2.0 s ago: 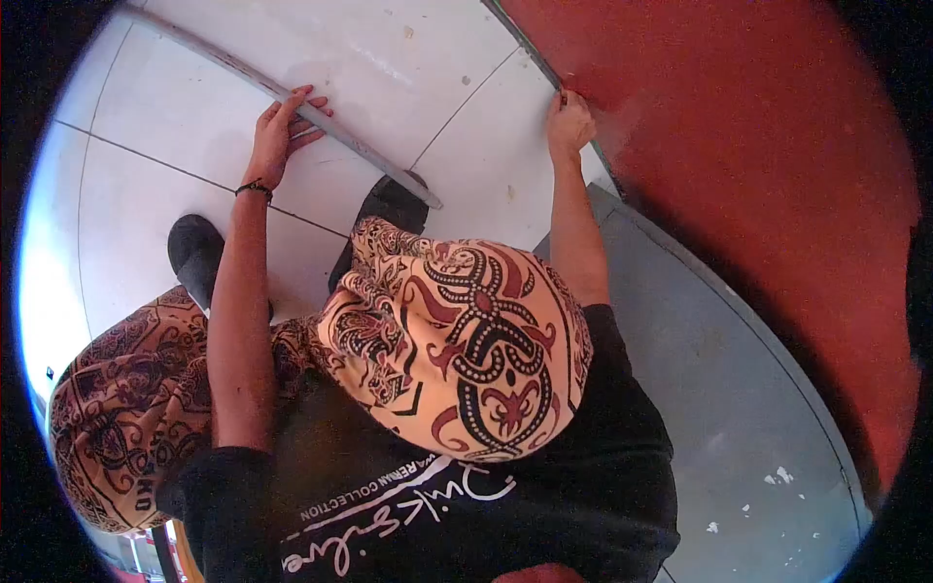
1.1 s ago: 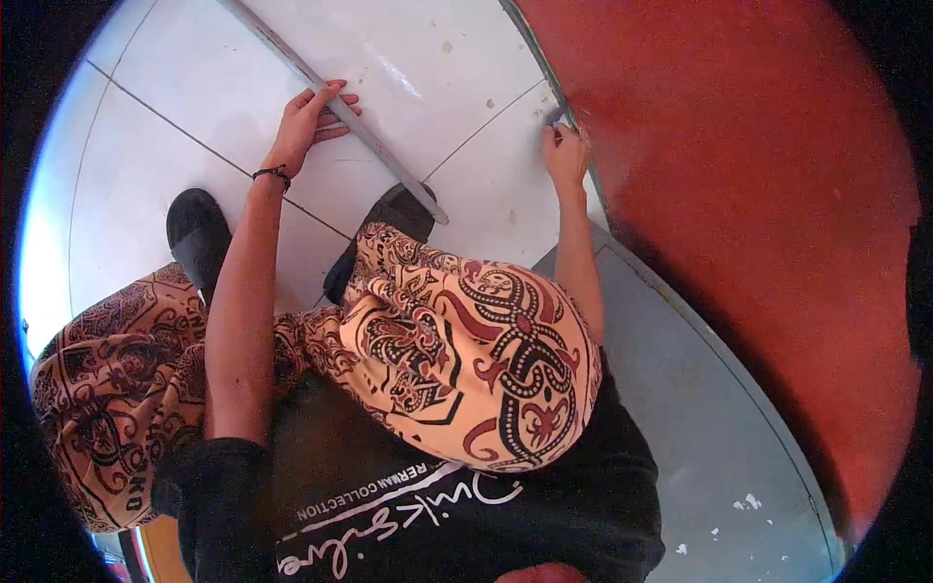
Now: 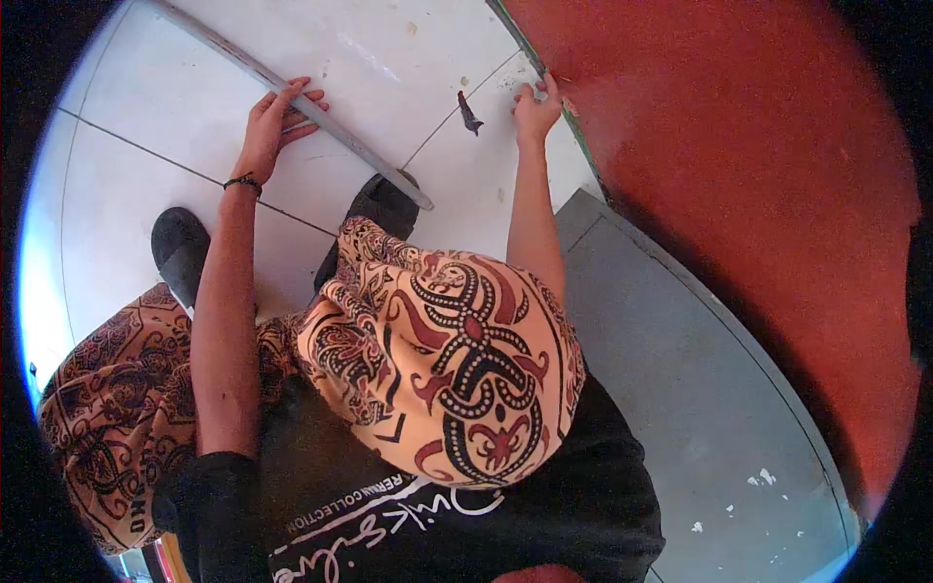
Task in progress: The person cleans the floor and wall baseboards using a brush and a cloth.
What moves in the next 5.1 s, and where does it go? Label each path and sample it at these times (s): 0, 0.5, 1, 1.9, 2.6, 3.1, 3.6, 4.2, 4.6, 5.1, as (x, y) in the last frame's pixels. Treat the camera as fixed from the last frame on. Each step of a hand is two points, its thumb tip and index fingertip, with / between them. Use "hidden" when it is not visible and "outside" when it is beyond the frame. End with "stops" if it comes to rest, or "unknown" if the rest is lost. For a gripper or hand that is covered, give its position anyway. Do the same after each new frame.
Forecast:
broom with gray handle and red-green head: (238, 57) (248, 55) (260, 59) (247, 46) (226, 40) (226, 38) (219, 23) stops
right hand: (526, 86)/(545, 75) (525, 87)/(550, 72) (524, 88)/(551, 75) (517, 85)/(552, 71) (522, 85)/(553, 70) (503, 50)/(523, 31) outside outside outside outside

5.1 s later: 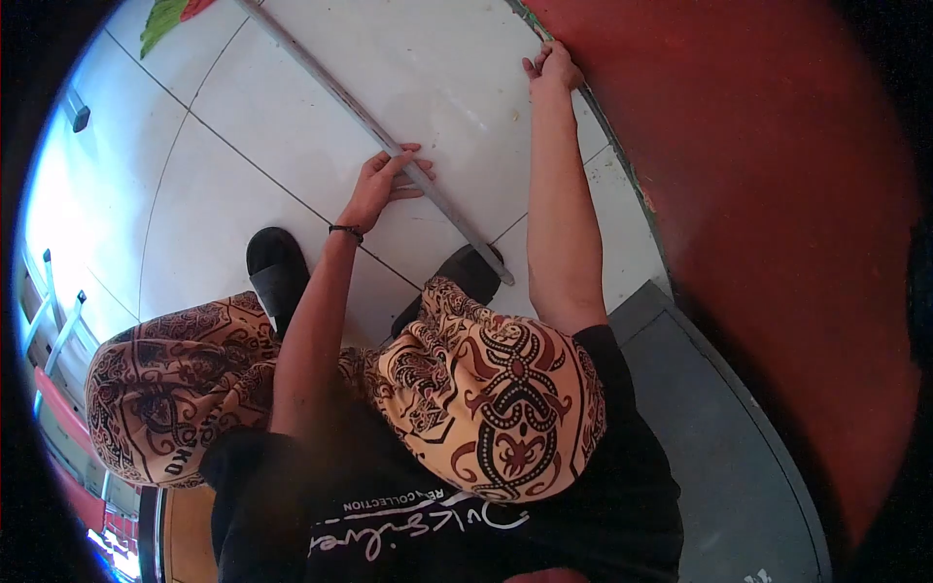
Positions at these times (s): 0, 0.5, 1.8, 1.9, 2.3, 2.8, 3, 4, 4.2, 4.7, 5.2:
broom with gray handle and red-green head: (343, 95) (351, 90) (301, 60) stops
bunch of gray-green debris flakes: hidden hidden (544, 52) (545, 51) (542, 49) (470, 81) (475, 94) stops
left hand: (407, 152)/(418, 149) (410, 150)/(424, 151) (537, 36)/(523, 39) (541, 33)/(530, 35) (538, 31)/(525, 33) (483, 83)/(480, 82) (482, 94)/(478, 88) stops
right hand: (545, 43)/(545, 48) (550, 45)/(550, 50) (557, 35)/(559, 41) (559, 32)/(561, 39) (557, 37)/(554, 42) (538, 52)/(538, 56) (540, 40)/(539, 43) (548, 37)/(541, 39) (548, 34)/(540, 40) (547, 38)/(538, 48) (515, 60)/(517, 69)

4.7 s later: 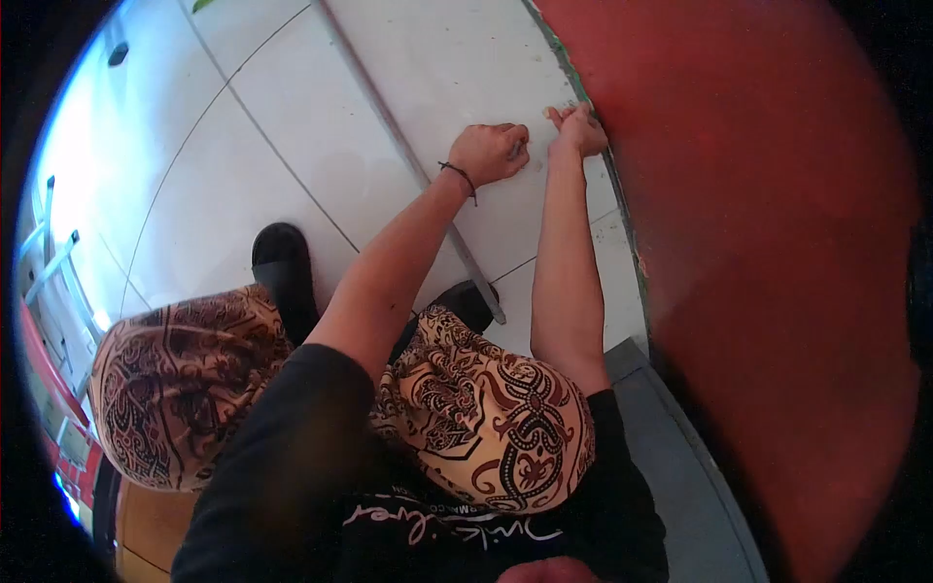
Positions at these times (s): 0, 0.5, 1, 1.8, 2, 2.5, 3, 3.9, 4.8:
bunch of gray-green debris flakes: (515, 150) (513, 144) (548, 187) stops
left hand: (524, 151)/(520, 142) (520, 146)/(515, 141) (529, 93)/(518, 87) (518, 58)/(512, 32) (532, 70)/(541, 41) (537, 71)/(546, 36) (542, 67)/(545, 39) (538, 68)/(540, 42) (544, 50)/(545, 43)
right hand: (585, 105)/(575, 113) (554, 121)/(553, 130) (548, 175)/(554, 172) stops

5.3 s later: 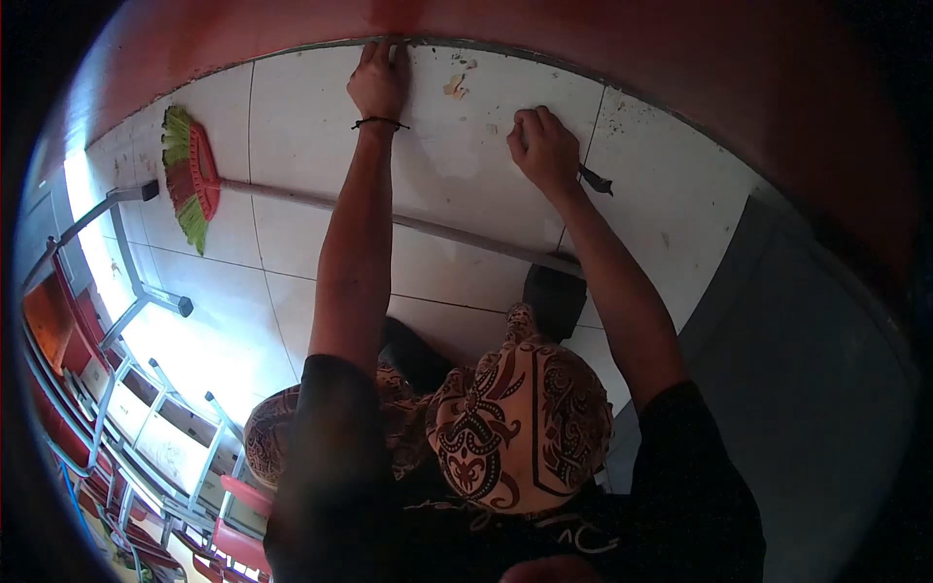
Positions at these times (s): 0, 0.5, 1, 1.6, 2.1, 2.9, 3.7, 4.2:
small gray-green debris chip: hidden hidden hidden hidden (412, 47) (435, 77) stops
left hand: (400, 48)/(397, 39) (397, 40)/(385, 47) (400, 32)/(389, 50) (441, 55)/(427, 56) (437, 36)/(416, 42) (524, 85)/(510, 47) (373, 211)/(373, 219) (377, 212)/(381, 216)
right hand: (518, 128)/(523, 122) (519, 131)/(524, 122) (518, 129)/(523, 122) (517, 127)/(522, 121) (517, 127)/(522, 122) (513, 130)/(528, 122) (507, 55)/(511, 55) (514, 57)/(517, 59)

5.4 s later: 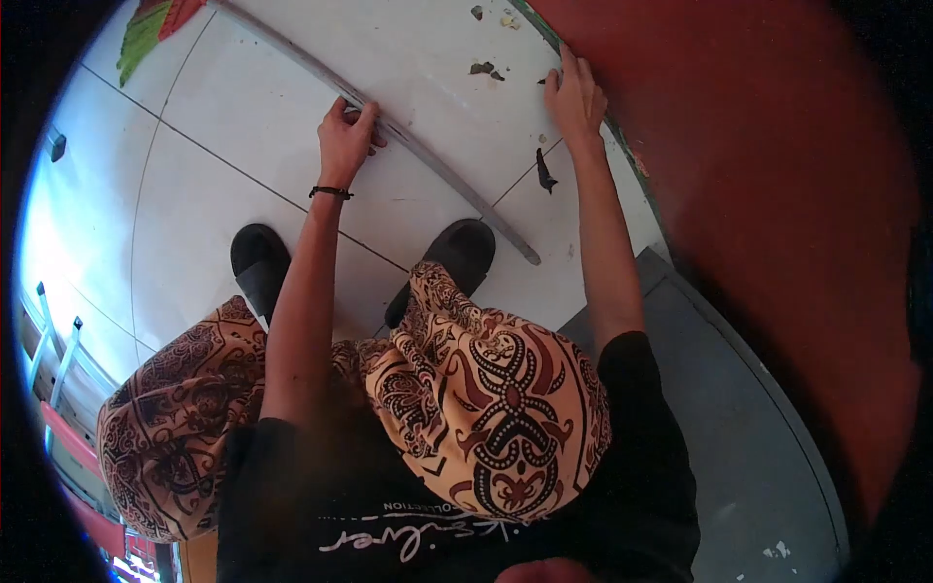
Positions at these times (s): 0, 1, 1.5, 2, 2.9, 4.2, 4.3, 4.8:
right hand: (556, 72)/(567, 48) (553, 51)/(547, 49) (552, 37)/(548, 35) (550, 35)/(543, 40) (555, 32)/(544, 37) (544, 35)/(536, 40) (541, 36)/(536, 40) (620, 181)/(635, 182)

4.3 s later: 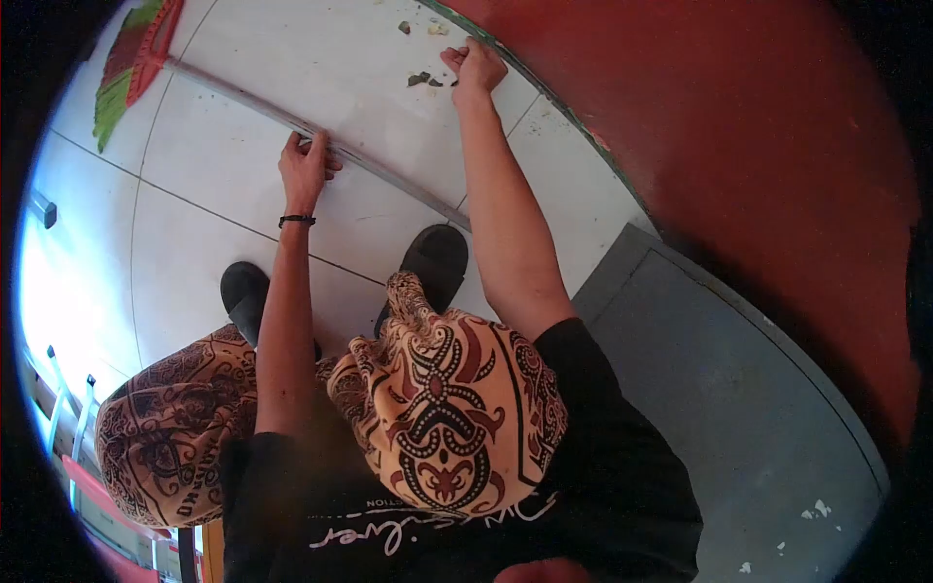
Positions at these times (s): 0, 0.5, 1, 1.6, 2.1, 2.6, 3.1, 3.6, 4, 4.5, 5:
broom with gray handle and red-green head: (270, 111) (276, 119) (283, 119) (291, 120) (290, 124) (290, 124) (292, 123) (286, 121) stops
right hand: (470, 38)/(466, 42) (583, 162)/(601, 161) (566, 151)/(591, 136) (620, 200)/(637, 199) (613, 188)/(645, 191) (607, 185)/(639, 190) (625, 193)/(637, 194) (636, 190)/(632, 187) (621, 188)/(625, 187) (640, 189)/(635, 192) (638, 191)/(637, 195)

